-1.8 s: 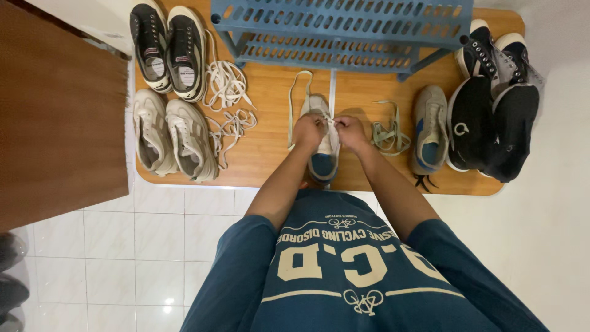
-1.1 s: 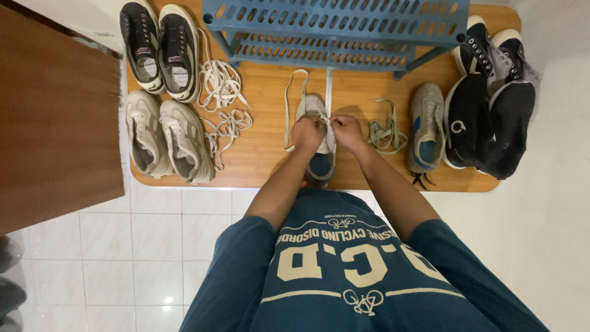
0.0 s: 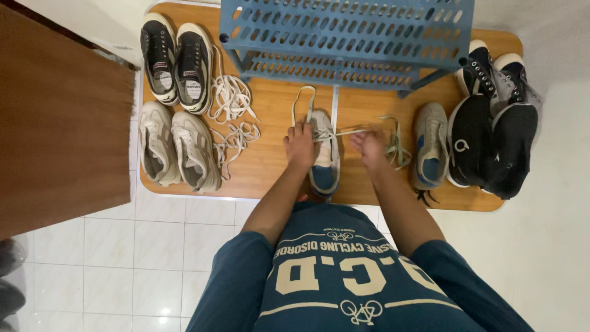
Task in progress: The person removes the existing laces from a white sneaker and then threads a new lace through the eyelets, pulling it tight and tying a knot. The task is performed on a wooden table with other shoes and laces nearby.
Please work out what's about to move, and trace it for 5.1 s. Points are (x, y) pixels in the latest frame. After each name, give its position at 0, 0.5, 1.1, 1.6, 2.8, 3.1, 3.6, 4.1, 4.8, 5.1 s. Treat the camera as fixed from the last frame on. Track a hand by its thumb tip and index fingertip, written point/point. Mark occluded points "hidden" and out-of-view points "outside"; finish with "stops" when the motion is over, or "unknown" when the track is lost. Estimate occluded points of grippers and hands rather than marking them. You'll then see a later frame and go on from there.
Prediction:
left hand: (318, 145)/(308, 126) (320, 146)/(309, 145) (314, 148)/(306, 139) (312, 149)/(308, 147) (307, 151)/(303, 154) (310, 152)/(305, 152) (307, 152)/(304, 153) (309, 144)/(306, 141) (308, 141)/(301, 137) (318, 151)/(306, 142)
right hand: (364, 129)/(361, 128) (344, 140)/(344, 138) (379, 150)/(385, 151) (343, 142)/(342, 140) (361, 155)/(374, 155) (352, 143)/(354, 135) (341, 144)/(340, 143) (338, 142)/(336, 142) (338, 140)/(335, 137) (355, 132)/(358, 128)

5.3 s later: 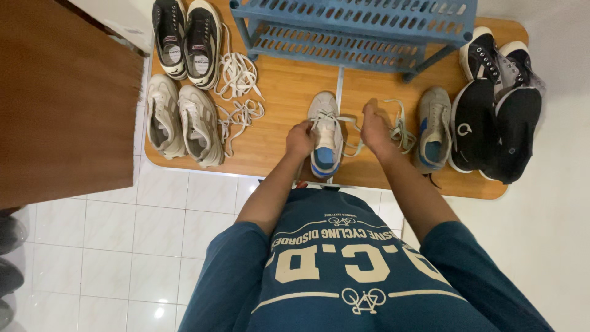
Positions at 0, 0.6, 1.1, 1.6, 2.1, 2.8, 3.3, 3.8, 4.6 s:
off-white flat shoelace: (336, 119) (329, 118) (322, 115) (323, 116) (324, 117) (322, 121) (327, 116) (323, 119) (317, 123)
left hand: (315, 130)/(311, 123) (310, 129)/(310, 124) (311, 128)/(311, 123) (314, 129)/(315, 122) (314, 120)/(312, 120) (268, 133)/(263, 138) (310, 127)/(313, 112) (302, 136)/(302, 132) (291, 162)/(292, 156)
right hand: (368, 121)/(368, 111) (336, 114)/(329, 111) (321, 124)/(322, 122) (323, 124)/(325, 124) (328, 126)/(326, 120) (341, 127)/(344, 119) (339, 133)/(341, 118) (343, 132)/(342, 120) (337, 127)/(344, 128)

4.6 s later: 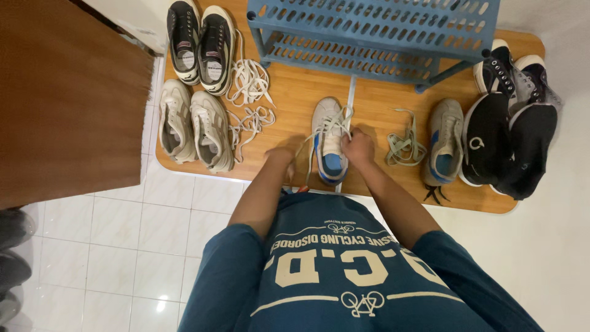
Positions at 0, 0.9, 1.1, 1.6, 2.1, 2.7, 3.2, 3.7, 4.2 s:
left hand: (297, 165)/(299, 160) (296, 174)/(301, 165) (296, 179)/(300, 168) (320, 132)/(323, 120) (323, 130)/(320, 126) (326, 132)/(320, 129) (318, 148)/(313, 152) (320, 128)/(318, 124) (299, 123)/(297, 122)
right hand: (345, 133)/(352, 134) (349, 131)/(353, 140) (348, 131)/(353, 137) (340, 139)/(342, 127) (329, 150)/(345, 123) (331, 152)/(344, 126) (332, 152)/(343, 126) (330, 156)/(338, 136) (333, 153)/(348, 137)

